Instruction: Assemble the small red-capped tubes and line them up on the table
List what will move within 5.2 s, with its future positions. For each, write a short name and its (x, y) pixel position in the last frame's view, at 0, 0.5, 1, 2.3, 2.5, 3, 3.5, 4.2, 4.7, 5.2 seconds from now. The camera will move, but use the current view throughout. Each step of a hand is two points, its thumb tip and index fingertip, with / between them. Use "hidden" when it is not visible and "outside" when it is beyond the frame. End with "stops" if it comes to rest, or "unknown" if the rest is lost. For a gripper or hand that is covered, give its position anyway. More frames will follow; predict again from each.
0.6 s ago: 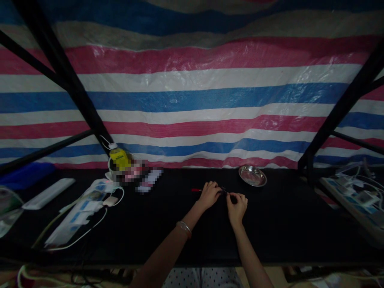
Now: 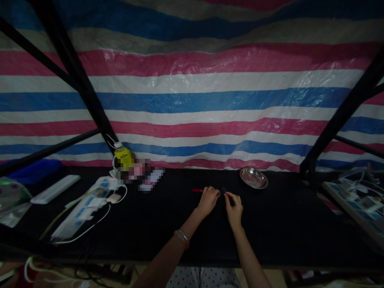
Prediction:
left hand: (219, 195)/(222, 196) (216, 195)/(219, 194) (215, 197)/(218, 195) (203, 205)/(205, 202) (202, 204)/(204, 201) (202, 204)/(204, 200) (203, 204)/(205, 200) (197, 201)/(199, 197) (193, 198)/(196, 204) (191, 196)/(192, 200)
right hand: (227, 196)/(225, 193) (222, 198)/(218, 194) (219, 200)/(215, 196) (218, 199)/(215, 197) (215, 203)/(211, 201) (218, 202)/(215, 200) (216, 201)/(213, 198) (205, 191)/(204, 188) (211, 194)/(210, 191) (209, 203)/(207, 201)

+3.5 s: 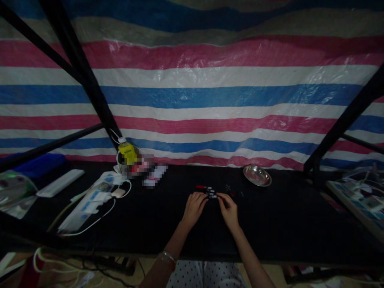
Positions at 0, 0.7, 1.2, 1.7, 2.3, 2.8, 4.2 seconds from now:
left hand: (207, 201)/(209, 197) (201, 197)/(203, 194) (197, 194)/(200, 201) (195, 193)/(196, 197) (196, 194)/(195, 197) (198, 195)/(197, 197) (201, 195)/(198, 200)
right hand: (220, 198)/(217, 195) (210, 188)/(208, 185) (215, 191)/(214, 188) (213, 199)/(211, 197) (215, 200)/(213, 198) (216, 196)/(216, 197) (214, 200)/(214, 200)

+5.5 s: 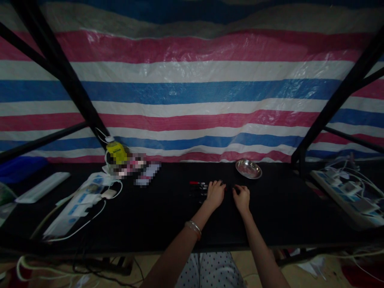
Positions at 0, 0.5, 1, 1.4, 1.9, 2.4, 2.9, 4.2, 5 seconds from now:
left hand: (223, 189)/(226, 186) (221, 192)/(224, 192) (217, 193)/(221, 189) (211, 194)/(216, 191) (210, 195)/(217, 192) (212, 198)/(215, 186) (201, 208)/(200, 202) (200, 193)/(202, 189) (191, 187)/(192, 185)
right hand: (234, 187)/(234, 186) (235, 187)/(233, 186) (225, 193)/(221, 190) (220, 196)/(216, 193) (220, 198)/(215, 195) (218, 200)/(212, 191) (218, 197)/(218, 191) (204, 188)/(204, 185) (208, 190)/(208, 188)

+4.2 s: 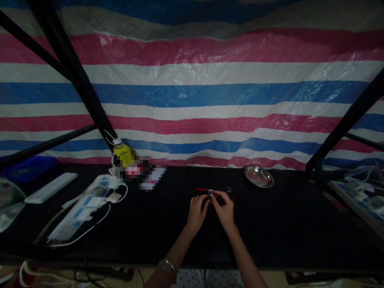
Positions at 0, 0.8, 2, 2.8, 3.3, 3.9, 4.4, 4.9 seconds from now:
left hand: (208, 201)/(210, 197) (199, 194)/(199, 192) (199, 197)/(199, 196) (207, 201)/(205, 199) (205, 199)/(204, 199) (223, 199)/(228, 194) (225, 200)/(230, 200) (222, 193)/(226, 188)
right hand: (212, 196)/(212, 192) (217, 198)/(216, 196) (234, 194)/(232, 190) (248, 197)/(246, 192) (231, 195)/(232, 190) (232, 195)/(233, 189) (238, 195)/(238, 194) (237, 193)/(238, 185)

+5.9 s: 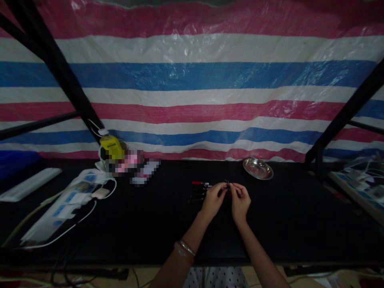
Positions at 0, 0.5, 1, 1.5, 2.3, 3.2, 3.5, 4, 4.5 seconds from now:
left hand: (226, 190)/(229, 185) (222, 187)/(224, 181) (193, 180)/(193, 186) (197, 183)/(198, 188) (195, 178)/(198, 185) (189, 185)/(190, 181) (191, 186)/(192, 182) (191, 187)/(191, 181) (191, 184)/(193, 184)
right hand: (232, 185)/(233, 184) (224, 186)/(226, 184) (213, 185)/(215, 184) (212, 184)/(214, 183) (212, 184)/(211, 181) (209, 186)/(209, 185) (210, 188)/(207, 187) (210, 189)/(207, 188) (217, 186)/(214, 185)

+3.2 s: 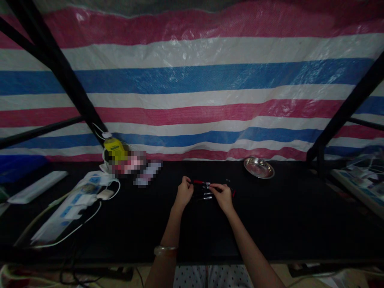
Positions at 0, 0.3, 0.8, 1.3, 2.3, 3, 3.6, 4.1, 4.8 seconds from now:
left hand: (191, 185)/(192, 181) (192, 186)/(194, 182) (192, 187)/(193, 182) (192, 184)/(195, 184) (199, 179)/(195, 184) (196, 186)/(195, 190) (226, 190)/(234, 186) (228, 193)/(230, 196) (226, 186)/(232, 185)
right hand: (210, 186)/(210, 185) (211, 188)/(209, 187) (211, 189)/(209, 188) (218, 185)/(216, 185) (216, 185)/(213, 182) (224, 190)/(222, 186) (238, 195)/(236, 189) (239, 193)/(237, 192) (233, 193)/(231, 190)

